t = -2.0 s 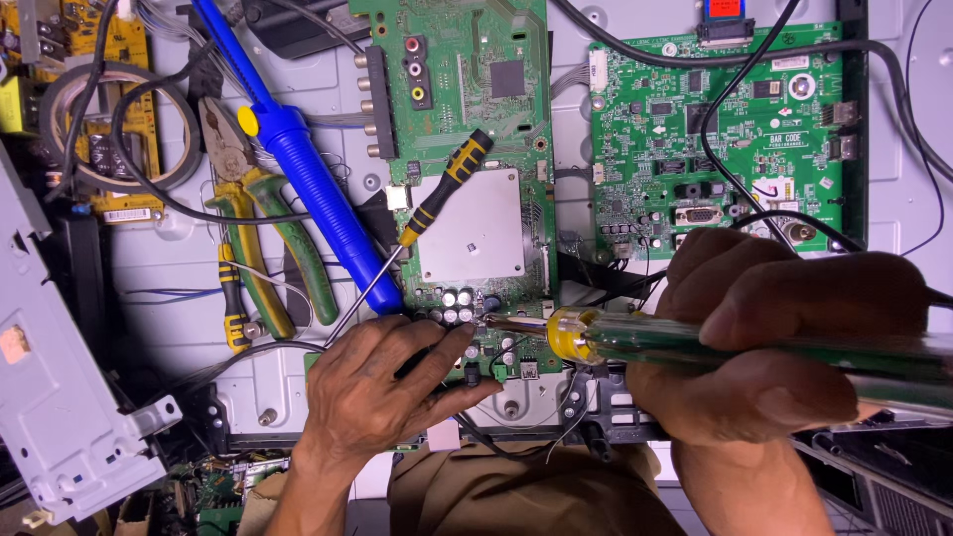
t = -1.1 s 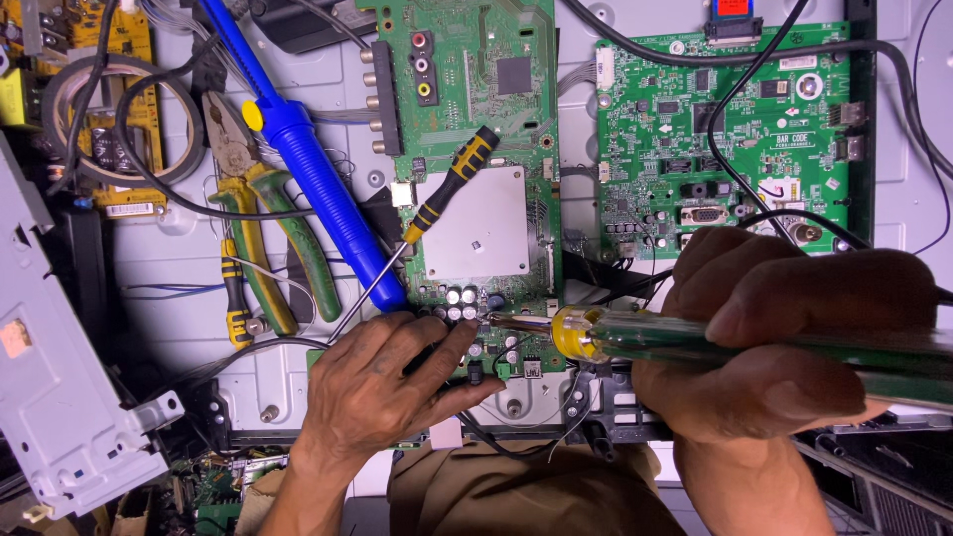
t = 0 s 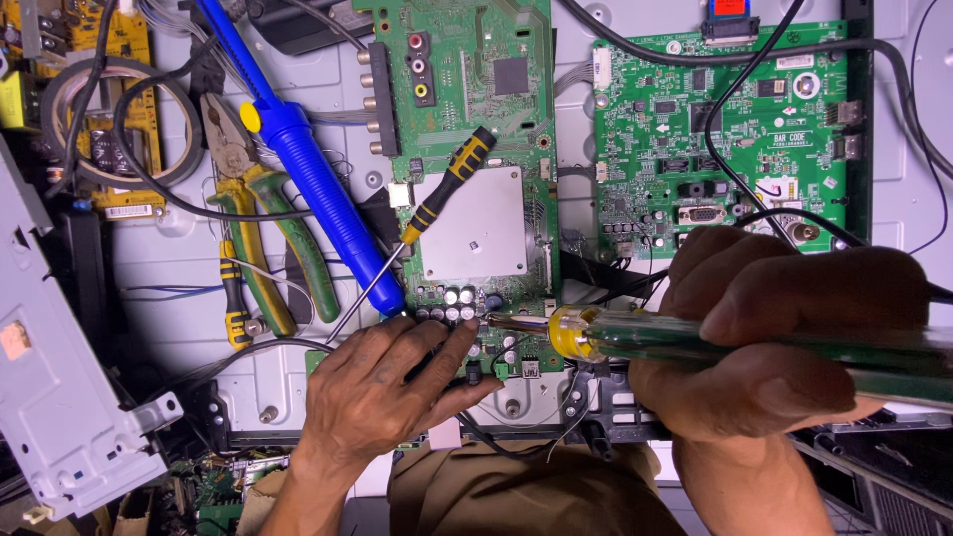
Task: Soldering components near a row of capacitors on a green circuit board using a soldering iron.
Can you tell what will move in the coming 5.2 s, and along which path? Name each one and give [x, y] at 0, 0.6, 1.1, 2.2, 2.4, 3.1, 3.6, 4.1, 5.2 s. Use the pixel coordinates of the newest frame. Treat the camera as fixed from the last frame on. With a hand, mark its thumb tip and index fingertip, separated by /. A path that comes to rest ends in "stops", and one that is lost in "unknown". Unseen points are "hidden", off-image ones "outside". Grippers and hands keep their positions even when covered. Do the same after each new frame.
right hand: [808, 374]/[751, 320] [810, 372]/[766, 317] [813, 385]/[752, 308] [826, 385]/[756, 328] [819, 382]/[760, 319] [815, 374]/[757, 319] [798, 377]/[758, 350] [776, 363]/[763, 355] [803, 398]/[741, 353]

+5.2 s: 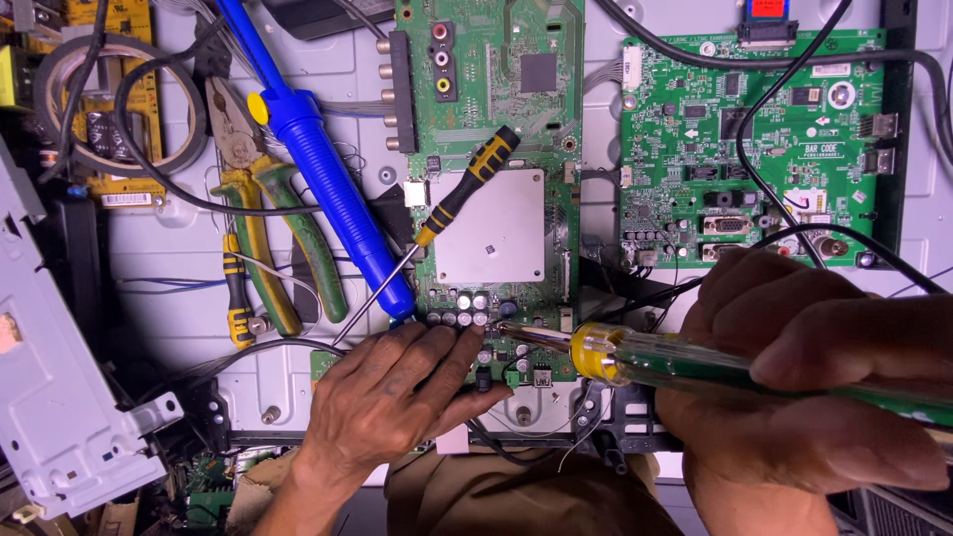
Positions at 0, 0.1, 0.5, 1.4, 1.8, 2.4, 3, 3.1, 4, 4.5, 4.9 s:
right hand: [902, 461]/[787, 382] [859, 402]/[812, 361] [837, 352]/[815, 363] [890, 474]/[788, 385] [896, 456]/[792, 393] [902, 476]/[781, 382] [907, 476]/[787, 384] [902, 451]/[793, 383] [896, 459]/[790, 379] [909, 458]/[797, 383] [906, 458]/[792, 380]

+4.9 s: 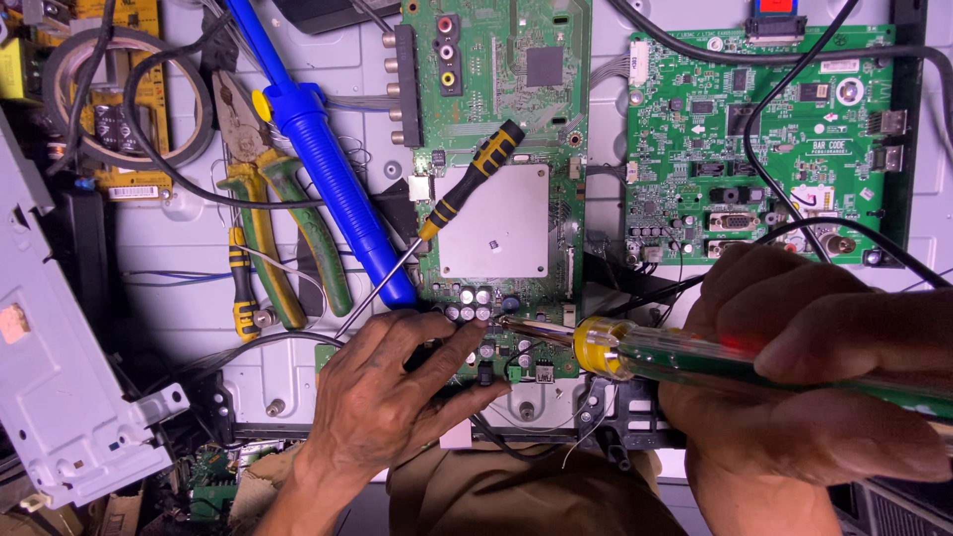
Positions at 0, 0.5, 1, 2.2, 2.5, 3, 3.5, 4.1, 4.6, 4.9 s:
right hand: [915, 450]/[798, 376] [901, 421]/[796, 373] [894, 427]/[798, 371] [901, 433]/[796, 377] [905, 418]/[807, 381] [912, 443]/[803, 374] [892, 421]/[793, 372] [919, 434]/[800, 381] [906, 442]/[794, 376] [903, 437]/[797, 373]

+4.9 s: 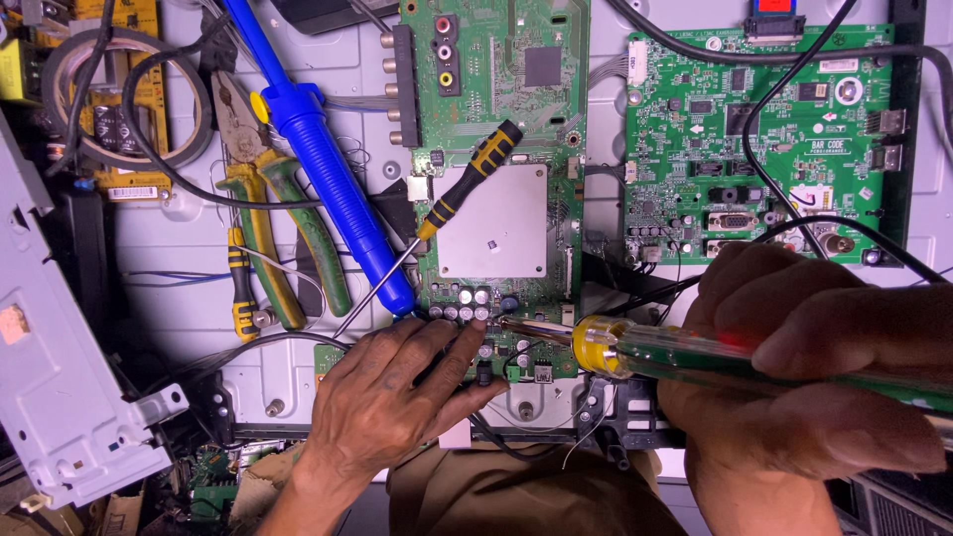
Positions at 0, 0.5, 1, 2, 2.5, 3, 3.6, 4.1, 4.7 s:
soldering iron with clear green handle and yellow collar: [712, 362] [712, 362] [710, 361] [767, 369] [785, 373] [735, 366] [732, 359] [840, 336] [833, 139]
left hand: [505, 391]/[479, 336] [505, 389]/[481, 334] [505, 390]/[484, 332] [505, 388]/[481, 331] [500, 398]/[473, 343] [504, 397]/[476, 345] [504, 396]/[476, 344] [524, 418]/[489, 360] [650, 428]/[591, 390]
right hand: [897, 436]/[794, 371] [890, 429]/[786, 369] [889, 425]/[787, 367] [934, 437]/[868, 368] outside/[880, 378] [915, 455]/[817, 358] [919, 427]/[819, 361] outside [759, 280]/[847, 236]

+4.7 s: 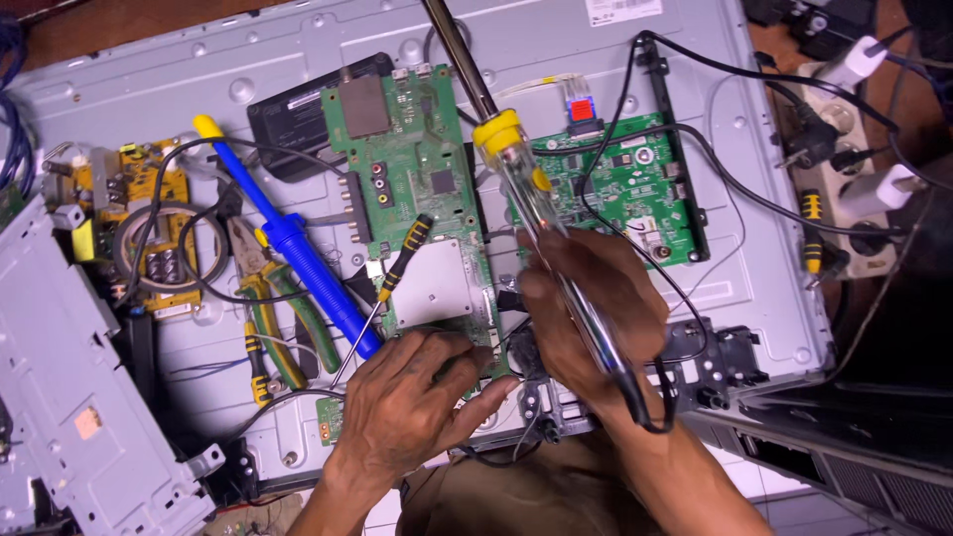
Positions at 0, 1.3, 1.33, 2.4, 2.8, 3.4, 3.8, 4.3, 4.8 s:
soldering iron with clear green handle and yellow collar: [536, 208] [628, 176] [632, 185] [567, 312] [598, 351] [540, 346] [535, 343] stops
left hand: [517, 384]/[481, 370] [500, 382]/[471, 356] [493, 381]/[465, 357] [445, 390]/[416, 369] [456, 399]/[425, 364] stops
right hand: [533, 281]/[556, 250] [659, 211]/[685, 194] [687, 227]/[708, 201] [595, 292]/[615, 293] [625, 336]/[640, 346] [539, 328]/[567, 342] [531, 325]/[558, 340] [529, 325]/[560, 334] [532, 318]/[566, 329]

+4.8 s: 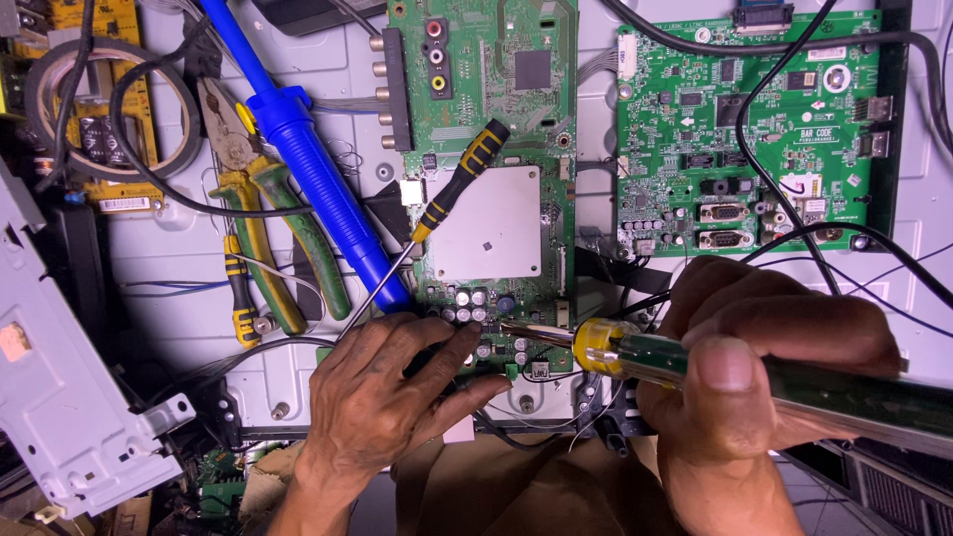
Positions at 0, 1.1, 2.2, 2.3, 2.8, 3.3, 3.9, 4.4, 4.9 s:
right hand: [719, 343]/[752, 360] [712, 339]/[722, 369] [712, 336]/[718, 360] [711, 336]/[718, 362] [712, 336]/[722, 353] [717, 333]/[731, 358] [709, 331]/[711, 374] [708, 330]/[720, 367] [714, 337]/[746, 352]

